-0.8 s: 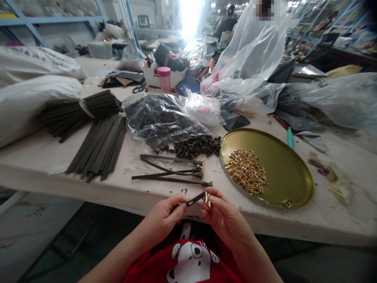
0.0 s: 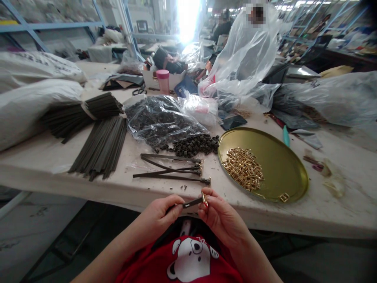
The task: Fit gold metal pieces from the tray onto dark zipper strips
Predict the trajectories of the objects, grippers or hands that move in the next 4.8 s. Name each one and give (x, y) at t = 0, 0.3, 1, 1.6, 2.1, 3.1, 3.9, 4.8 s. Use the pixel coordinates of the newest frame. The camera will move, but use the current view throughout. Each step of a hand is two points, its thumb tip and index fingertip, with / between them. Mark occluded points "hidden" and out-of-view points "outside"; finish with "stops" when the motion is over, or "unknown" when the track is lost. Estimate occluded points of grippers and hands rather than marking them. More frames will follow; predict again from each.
dark strip: (188, 204) (189, 201) (195, 201) (193, 201) (192, 205) (190, 207) (192, 211) (190, 204)
gold metal buckle: (204, 200) (204, 198) (200, 203) (196, 203) (198, 207) (196, 208) (197, 209) (197, 205)
left hand: (183, 207)/(184, 217) (184, 204)/(188, 211) (199, 203)/(196, 209) (199, 205)/(197, 209) (200, 208)/(200, 214) (195, 207)/(192, 214) (197, 213)/(197, 219) (198, 203)/(200, 209)
right hand: (205, 198)/(205, 191) (206, 197)/(205, 190) (201, 197)/(202, 195) (199, 204)/(199, 199) (201, 203)/(202, 203) (200, 211)/(197, 212) (203, 211)/(202, 215) (203, 207)/(193, 198)

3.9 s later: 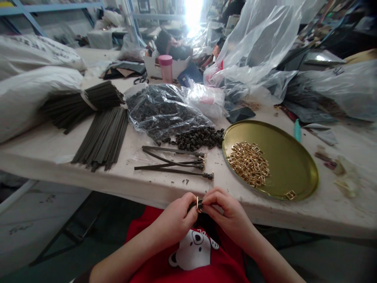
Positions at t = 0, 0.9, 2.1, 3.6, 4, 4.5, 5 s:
dark strip: (193, 205) (192, 198) (194, 209) (197, 199) (196, 193) (195, 193) (193, 196)
small dark loop: hidden hidden hidden hidden hidden (216, 147) (215, 156)
left hand: (198, 208)/(198, 214) (200, 198)/(202, 204) (198, 206)/(202, 195) (200, 198)/(201, 203) (199, 192)/(200, 198) (197, 193)/(199, 200) (195, 196)/(197, 202)
right hand: (205, 206)/(204, 210) (205, 202)/(195, 193) (204, 205)/(202, 198) (234, 165)/(232, 164) (219, 146)/(220, 147) (217, 147)/(219, 150) (219, 156)/(218, 158)

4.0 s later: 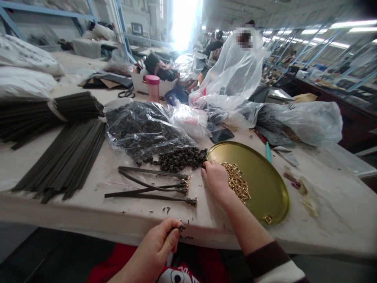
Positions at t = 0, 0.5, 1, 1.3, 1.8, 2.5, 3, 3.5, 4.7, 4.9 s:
dark strip: (178, 230) (176, 230) (174, 235) (174, 230) (176, 228) (177, 229) (171, 219) (178, 225) (177, 245) (176, 249)
small dark loop: hidden (200, 169) (199, 179) (198, 178) (197, 179) (194, 179) (192, 194) (182, 223) (179, 237) (178, 240)
left hand: (181, 229)/(182, 236) (179, 231)/(180, 238) (175, 236)/(178, 243) (175, 231)/(177, 238) (176, 229)/(178, 238) (178, 230)/(180, 238) (175, 221)/(177, 228) (178, 226)/(178, 237) (174, 238)/(177, 211) (175, 239)/(175, 215)
right hand: (204, 169)/(204, 169) (202, 170)/(203, 173) (203, 179)/(202, 181) (201, 182)/(200, 181) (200, 181)/(198, 181) (196, 180)/(196, 181) (193, 193)/(196, 200) (184, 224)/(188, 228) (179, 239)/(172, 231) (179, 244)/(175, 234)

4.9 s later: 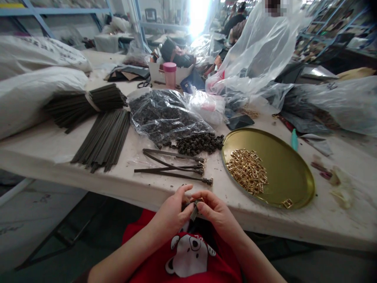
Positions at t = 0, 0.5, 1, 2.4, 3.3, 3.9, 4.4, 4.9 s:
dark strip: (194, 211) (194, 212) (194, 210) (195, 215) (182, 202) (173, 178) (171, 176) (172, 174)
gold metal buckle: (199, 200) (201, 201) (207, 201) (212, 211) (216, 209) hidden hidden (211, 180)
small dark loop: (196, 204) (197, 204) (198, 206) (198, 213) (203, 204) hidden hidden (205, 180)
dark strip: hidden hidden hidden hidden hidden hidden (99, 141) (191, 199)
left hand: (193, 204)/(192, 187) (197, 204)/(194, 204) (201, 203)/(195, 206) (200, 212)/(196, 215) (189, 204)/(189, 207) (133, 147)/(132, 144) (117, 142)/(113, 140) (168, 216)/(167, 215)
right hand: (198, 205)/(193, 199) (197, 206)/(196, 200) (201, 197)/(201, 202) (198, 210)/(203, 214) (206, 199)/(202, 201) (198, 180)/(203, 166) (199, 179)/(202, 167) (222, 173)/(212, 174)

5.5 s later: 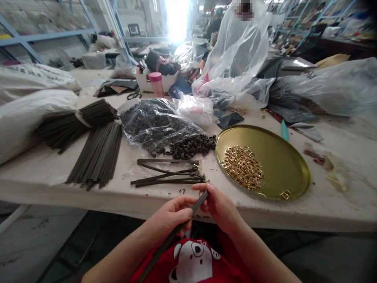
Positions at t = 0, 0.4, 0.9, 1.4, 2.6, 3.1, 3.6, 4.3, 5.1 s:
dark strip: (178, 229) (189, 217) (190, 196) (177, 199) (191, 217) (189, 224) (184, 217) (181, 201) (181, 202)
left hand: (197, 210)/(199, 208) (200, 206)/(201, 204) (151, 212)/(148, 216) (174, 204)/(165, 203) (202, 208)/(195, 209) (202, 214)/(196, 216) (194, 218)/(196, 216) (190, 194)/(187, 196) (188, 194)/(185, 195)
right hand: (207, 184)/(193, 189) (202, 188)/(190, 191) (234, 178)/(226, 173) (199, 208)/(196, 210) (203, 191)/(207, 204) (200, 211)/(201, 217) (203, 209)/(206, 218) (203, 158)/(202, 155) (209, 157)/(206, 157)

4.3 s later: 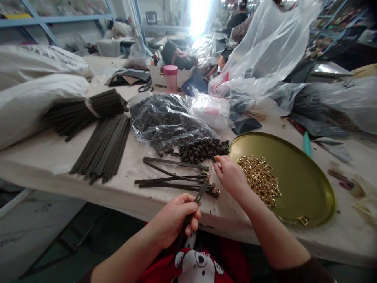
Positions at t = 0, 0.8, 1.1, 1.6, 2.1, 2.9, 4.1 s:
dark strip: (190, 215) (188, 215) (193, 225) (192, 231) (191, 226) (193, 220) (212, 230)
small dark loop: hidden (213, 161) (218, 161) (223, 177) (224, 194) (225, 193) (228, 220)
left hand: (200, 207)/(196, 209) (197, 207)/(194, 208) (203, 217)/(199, 215) (203, 220)/(201, 218) (203, 213)/(213, 216) (202, 213)/(218, 220) (214, 233)/(210, 250)
right hand: (214, 165)/(213, 161) (220, 164)/(217, 163) (222, 165)/(219, 166) (221, 178)/(218, 174) (225, 193)/(224, 190) (226, 195)/(226, 192) (226, 223)/(224, 217)

